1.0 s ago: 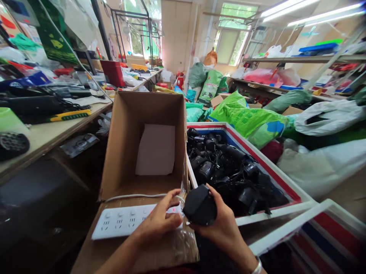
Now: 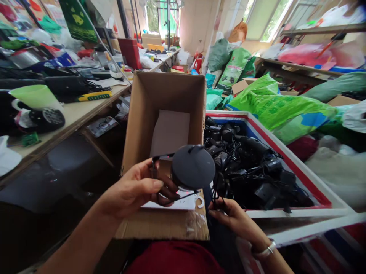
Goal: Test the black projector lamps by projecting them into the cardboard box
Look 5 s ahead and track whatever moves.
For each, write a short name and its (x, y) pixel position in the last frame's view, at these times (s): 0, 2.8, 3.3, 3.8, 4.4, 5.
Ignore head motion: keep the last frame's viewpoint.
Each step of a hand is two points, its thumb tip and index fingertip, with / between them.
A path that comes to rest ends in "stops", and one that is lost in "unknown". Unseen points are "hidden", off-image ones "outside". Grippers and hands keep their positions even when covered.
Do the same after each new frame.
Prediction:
black projector lamp: (193, 168) (167, 171) (173, 173) (186, 180) (182, 181) (215, 180)
left hand: (164, 187)/(167, 174) (155, 185)/(150, 171) (162, 187)/(158, 180) (170, 207)/(178, 209) (185, 194)/(189, 186) (213, 203)/(208, 175)

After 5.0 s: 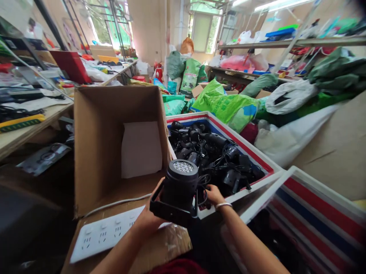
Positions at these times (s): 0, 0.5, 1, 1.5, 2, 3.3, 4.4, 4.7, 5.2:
black projector lamp: (180, 186) (245, 241) (235, 229) (236, 235) (211, 203) (203, 202) hidden hidden hidden
yellow-tipped mallet with black handle: hidden (308, 270) (280, 256) (282, 265) (263, 226) hidden (213, 195) stops
left hand: (180, 211)/(174, 183) (232, 245)/(230, 225) (230, 235)/(227, 218) (232, 240)/(227, 219) (201, 196)/(211, 212) (210, 219)/(195, 194) (214, 232)/(210, 202) unknown
right hand: (201, 186)/(201, 188) (289, 245)/(279, 238) (284, 270)/(274, 243) outside/(278, 255) (259, 228)/(255, 210) (216, 194)/(218, 172) unknown

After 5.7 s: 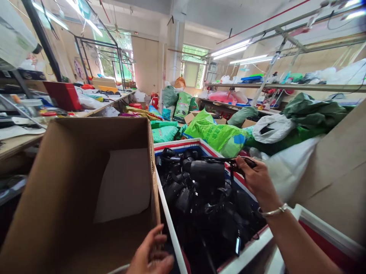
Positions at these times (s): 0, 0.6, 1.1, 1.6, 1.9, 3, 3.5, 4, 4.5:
black projector lamp: (208, 173) (203, 225) (219, 261) (231, 243) (240, 263) outside outside outside hidden
right hand: (234, 159)/(232, 166) (233, 207)/(224, 191) (230, 245)/(218, 219) (227, 259)/(230, 237) (252, 271)/(247, 224) outside outside outside unknown

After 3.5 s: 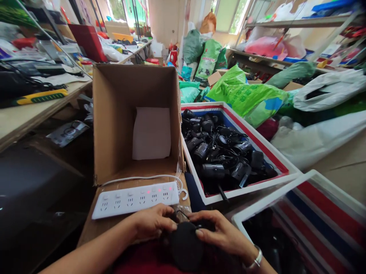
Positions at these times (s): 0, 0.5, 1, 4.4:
black projector lamp: (186, 245) (200, 236) (197, 245) (144, 169)
left hand: (176, 230)/(182, 225) (182, 235)/(185, 226) (171, 241)/(183, 229) (134, 187)/(130, 187)
right hand: (196, 235)/(190, 221) (226, 222)/(217, 205) unknown

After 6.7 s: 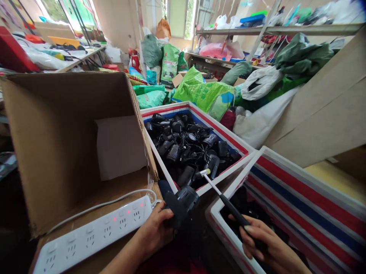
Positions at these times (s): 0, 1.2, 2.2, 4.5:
black projector lamp: (183, 205) (214, 216) (194, 202) hidden
black projector lamp: (186, 176) (186, 176) (186, 176) (186, 161)
yellow-tipped mallet with black handle: (225, 201) (321, 249) (251, 215) (264, 198)
left hand: (175, 213)/(174, 203) (207, 222)/(205, 210) (183, 195)/(197, 210) (187, 164)/(180, 154)
right hand: (247, 225)/(237, 222) (283, 251)/(281, 227) (241, 220)/(240, 219) (255, 208)/(253, 203)

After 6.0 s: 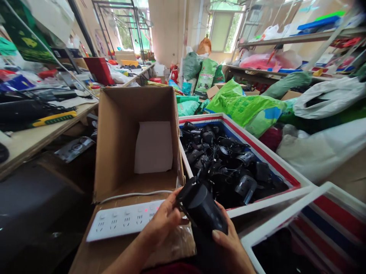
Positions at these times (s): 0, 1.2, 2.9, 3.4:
black projector lamp: (203, 209) (161, 242) (141, 188) (141, 191)
left hand: (180, 214)/(188, 189) (111, 267)/(126, 221) (120, 202)/(117, 191) (117, 206)/(116, 193)
right hand: (218, 233)/(212, 201) (192, 192)/(192, 194) unknown

